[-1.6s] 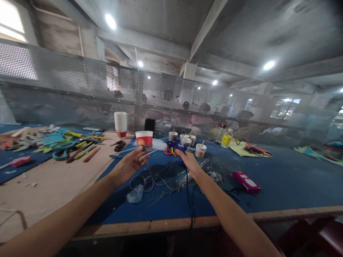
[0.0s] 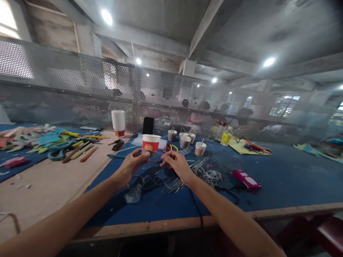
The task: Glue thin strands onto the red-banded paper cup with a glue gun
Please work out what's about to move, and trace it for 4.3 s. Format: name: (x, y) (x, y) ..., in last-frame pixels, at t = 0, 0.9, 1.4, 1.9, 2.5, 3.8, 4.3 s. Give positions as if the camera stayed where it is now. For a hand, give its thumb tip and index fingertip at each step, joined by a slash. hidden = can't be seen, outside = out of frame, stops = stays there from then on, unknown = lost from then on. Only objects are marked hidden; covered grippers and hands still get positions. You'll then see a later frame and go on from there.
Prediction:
red-banded paper cup: (151, 144) (153, 147) (155, 147) (156, 148) (157, 149) stops
thin grey cord: (158, 153) (162, 153) (163, 154) (164, 155) (165, 155) (161, 159) (161, 159)
left hand: (151, 153)/(151, 150) (151, 154)/(152, 154) (152, 156)/(155, 154) (152, 157)/(158, 154) (153, 157)/(158, 157) (158, 160)/(157, 156) (157, 160)/(158, 157)

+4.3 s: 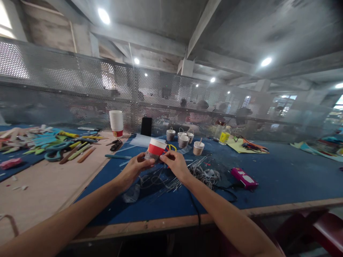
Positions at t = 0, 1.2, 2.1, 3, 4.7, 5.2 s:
red-banded paper cup: (156, 150) (156, 150) (156, 151) (148, 144) hidden (143, 142)
blue hot glue gun: hidden hidden hidden hidden (169, 147) (164, 153)
thin grey cord: (159, 158) (159, 158) (157, 160) (150, 170) hidden (145, 176)
left hand: (155, 160)/(156, 156) (154, 159)/(158, 156) (155, 159)/(156, 156) (148, 151)/(151, 152) unknown
right hand: (161, 156)/(163, 161) (160, 156)/(162, 160) (159, 159)/(161, 162) (153, 166)/(154, 168) (164, 154)/(164, 155) (160, 161)/(162, 158)

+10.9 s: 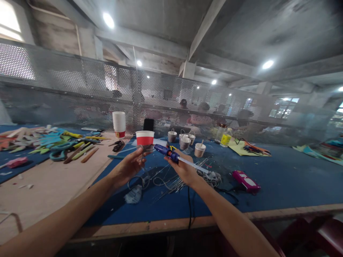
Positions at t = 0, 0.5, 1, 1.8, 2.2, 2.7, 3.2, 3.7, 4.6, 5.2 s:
red-banded paper cup: (145, 141) (144, 140) (143, 140) (148, 145) (149, 145) (151, 146) (152, 147) stops
blue hot glue gun: (168, 153) (171, 149) (172, 153) (164, 162) stops
thin grey cord: (147, 176) (147, 175) (146, 175) (149, 174) (152, 168) (158, 155) (160, 155) stops
left hand: (144, 150)/(146, 148) (144, 149)/(147, 147) (143, 149)/(144, 149) (150, 153)/(150, 150) (151, 154)/(151, 150) (151, 154)/(153, 150) (151, 155)/(154, 151) (152, 155)/(155, 151) stops
right hand: (166, 158)/(170, 159) (167, 155)/(170, 155) (171, 154)/(174, 161) (167, 158)/(169, 158) (150, 161)/(152, 160) (160, 152)/(161, 155) (161, 152)/(162, 154) (162, 152)/(163, 155) stops

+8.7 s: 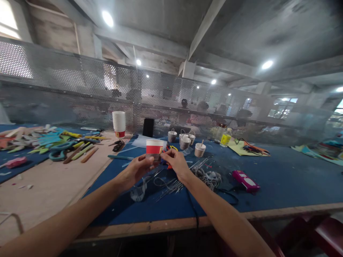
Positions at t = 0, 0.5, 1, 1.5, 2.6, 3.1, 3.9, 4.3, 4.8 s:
red-banded paper cup: (154, 150) (155, 150) (154, 150) (154, 150) (154, 150) (150, 148) (146, 145) stops
thin grey cord: (159, 158) (159, 158) (159, 159) (159, 158) (159, 158) (157, 159) (149, 162) stops
left hand: (155, 158)/(160, 155) (156, 157)/(161, 156) (156, 158)/(160, 158) (155, 157)/(160, 155) (155, 156)/(157, 154) (152, 154)/(153, 152) (148, 151)/(150, 150) stops
right hand: (161, 153)/(164, 158) (160, 154)/(164, 158) (159, 155)/(163, 158) (160, 154)/(163, 158) (159, 153)/(162, 158) (159, 154)/(161, 157) (152, 164)/(154, 164) (164, 159)/(162, 160) (162, 157)/(161, 162)

